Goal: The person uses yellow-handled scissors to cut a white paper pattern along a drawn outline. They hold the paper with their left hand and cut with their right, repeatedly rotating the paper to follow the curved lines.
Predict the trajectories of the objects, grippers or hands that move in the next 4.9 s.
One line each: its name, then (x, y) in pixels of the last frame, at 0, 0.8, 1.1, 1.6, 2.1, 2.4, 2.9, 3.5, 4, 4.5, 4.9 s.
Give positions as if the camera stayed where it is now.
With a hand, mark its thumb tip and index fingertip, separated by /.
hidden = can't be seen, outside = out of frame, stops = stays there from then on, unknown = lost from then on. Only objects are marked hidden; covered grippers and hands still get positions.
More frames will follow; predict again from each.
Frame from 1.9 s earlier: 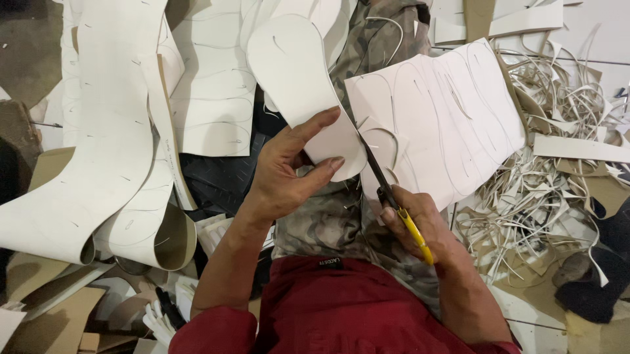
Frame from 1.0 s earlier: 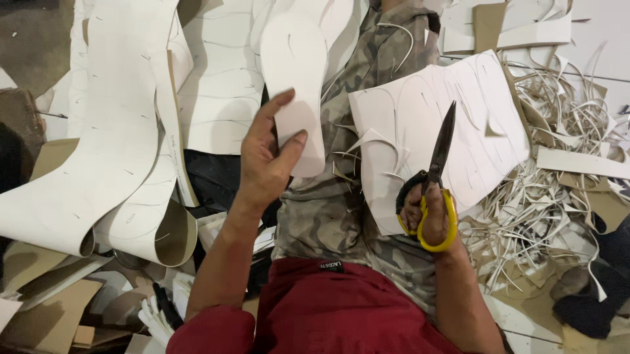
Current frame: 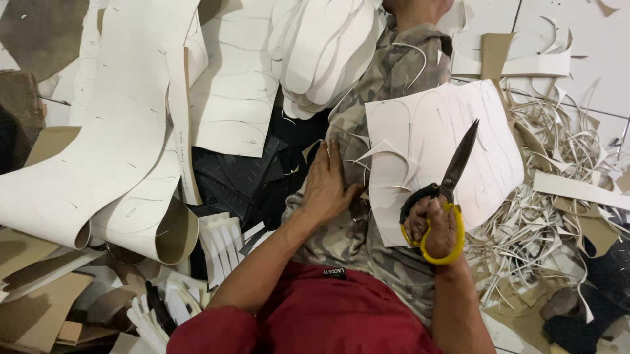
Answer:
yellow-handled scissors: (446, 189) (428, 140) (405, 129) (388, 135) (472, 147) (516, 186) (479, 227) (423, 268) (408, 247) (406, 252) (405, 240)
white sheet with drawn outlines: (443, 157) (443, 157) (430, 158) (407, 154) (417, 138) (426, 128) (431, 144) (439, 131) (426, 136) (418, 142) (414, 145)
left hand: (360, 184)/(334, 138) (369, 161)/(375, 134) (364, 173)/(369, 149) (350, 232)/(360, 189) (389, 195)/(396, 172) (397, 160)/(376, 131) (415, 178)/(396, 123) (402, 148)/(394, 107) (399, 174)/(393, 139) (385, 174)/(384, 131) (386, 188)/(386, 144)
right hand: (435, 201)/(417, 215) (408, 152)/(403, 164) (386, 137)/(385, 158) (368, 146)/(370, 153) (436, 157)/(435, 167) (481, 190)/(472, 200) (454, 228)/(459, 228) (434, 287)/(402, 284) (410, 256)/(387, 262) (403, 262)/(393, 280) (404, 250)/(386, 262)

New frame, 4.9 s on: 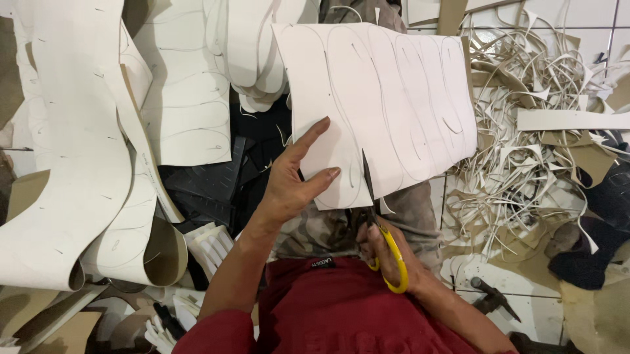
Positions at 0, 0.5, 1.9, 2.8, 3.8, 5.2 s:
yellow-handled scissors: (375, 216) (378, 219) (373, 190) (363, 207) (344, 166) (360, 203)
white sheet with drawn outlines: (379, 110) (379, 114) (374, 112) (376, 124) (387, 122) (401, 124)
white paper strip with insole outline: hidden hidden hidden hidden (304, 154) (303, 119)
left hand: (337, 171)/(326, 124) (336, 174)/(323, 124) (325, 163)/(306, 110) (318, 154)/(299, 104) (318, 175)/(303, 120) (314, 170)/(298, 119)
right hand: (373, 228)/(361, 242) (378, 227)/(365, 252) (361, 203)/(363, 224) (353, 203)/(348, 224) (337, 155)/(316, 183) (347, 212)/(330, 196)

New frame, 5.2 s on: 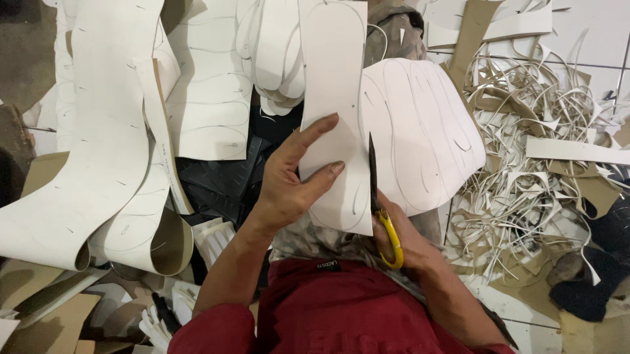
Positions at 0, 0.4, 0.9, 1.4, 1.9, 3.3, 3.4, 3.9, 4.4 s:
yellow-handled scissors: (377, 205) (381, 206) (380, 208) (384, 206) (399, 216) (383, 162) (381, 160) (396, 189) (387, 197)
white paper strip with insole outline: (336, 118) (335, 116) (332, 124) (339, 137) (349, 146) (368, 180) (366, 178) (376, 191) (357, 188)
left hand: (340, 167)/(331, 118) (341, 165)/(332, 120) (336, 163)/(330, 120) (343, 167)/(339, 112) (350, 169)/(344, 115) (357, 171)/(354, 125) (351, 169)/(348, 126) (365, 185)/(366, 140) (356, 171)/(354, 128)
right hand: (365, 212)/(348, 197) (372, 208)/(360, 205) (376, 210)/(373, 216) (379, 223)/(365, 205) (383, 215)/(359, 186) (391, 199)/(391, 197) (392, 198)/(391, 197) (380, 205)/(377, 205) (378, 207)/(371, 203)

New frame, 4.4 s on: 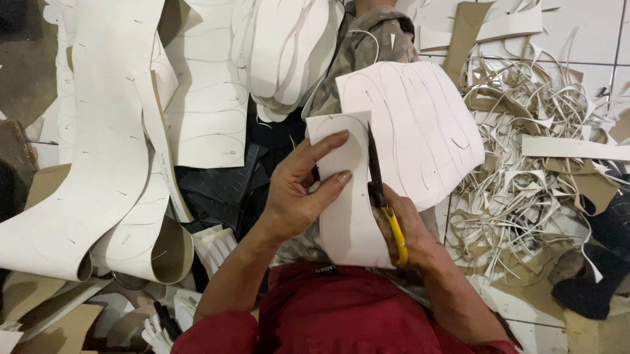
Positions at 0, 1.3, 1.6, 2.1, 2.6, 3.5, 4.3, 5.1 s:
yellow-handled scissors: (381, 200) (392, 200) (392, 199) (397, 204) (400, 209) (414, 191) (377, 207) (382, 208)
white paper strip with insole outline: (348, 192) (334, 212) (318, 212) (301, 215) (294, 221) (261, 81) (306, 145) (295, 140)
left hand: (347, 176)/(344, 133) (342, 203)/(358, 168) (331, 203)/(351, 169) (314, 206)/(343, 172) (304, 211)/(339, 183) (211, 142)/(174, 122) (359, 173)/(332, 136) (351, 180)/(329, 138)
right hand: (373, 210)/(366, 206) (389, 218)/(381, 218) (388, 215)/(386, 220) (397, 219)/(404, 226) (397, 228)/(409, 229) (408, 197)/(393, 215) (370, 221)/(353, 197) (378, 219)/(368, 227)

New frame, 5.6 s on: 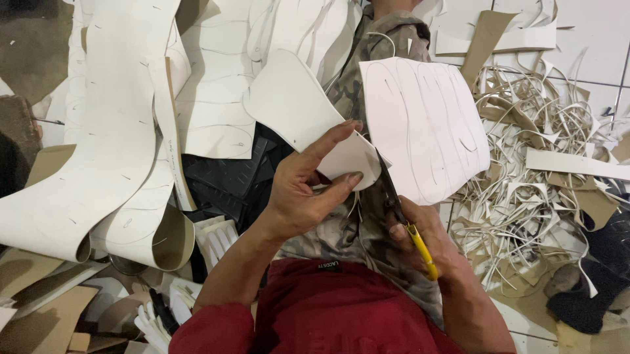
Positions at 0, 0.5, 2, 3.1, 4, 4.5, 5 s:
yellow-handled scissors: (398, 209) (403, 218) (404, 228) (403, 225) (390, 206) stops
white paper strip with insole outline: (307, 120) (307, 117) (326, 127) (336, 146) (344, 166) (351, 182) (341, 167)
left hand: (360, 179)/(350, 127) (344, 175)/(337, 124) (349, 171)/(341, 122) (358, 178)/(345, 124) (350, 179)/(348, 142) (355, 181)/(352, 143) (342, 173)/(342, 142)
right hand: (394, 224)/(396, 230) (396, 227)/(404, 230) (388, 226)/(378, 217) (371, 223)/(363, 207) (384, 216)/(363, 213) (388, 208)/(373, 216) (390, 212)/(389, 224)

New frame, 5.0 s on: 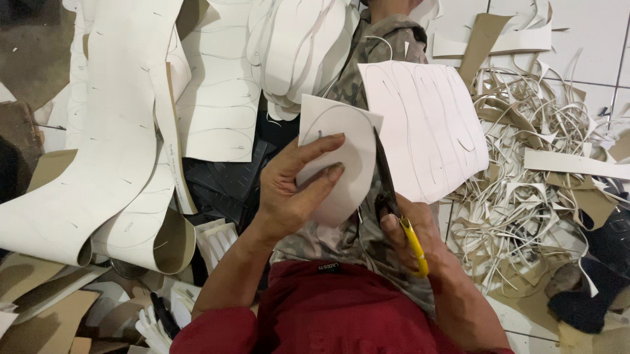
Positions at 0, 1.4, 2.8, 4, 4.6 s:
yellow-handled scissors: (394, 205) (405, 202) (458, 177) (387, 203) (390, 206)
white paper strip with insole outline: (340, 167) (347, 194) (318, 207) (272, 155) (253, 139)
left hand: (341, 173)/(341, 142) (353, 192)/(362, 159) (320, 165)/(356, 135) (344, 168)/(347, 157) (346, 163)/(331, 136)
right hand: (390, 211)/(388, 224) (398, 216)/(391, 221) (412, 175)/(423, 155) (379, 212)/(371, 218) (383, 218)/(382, 228)

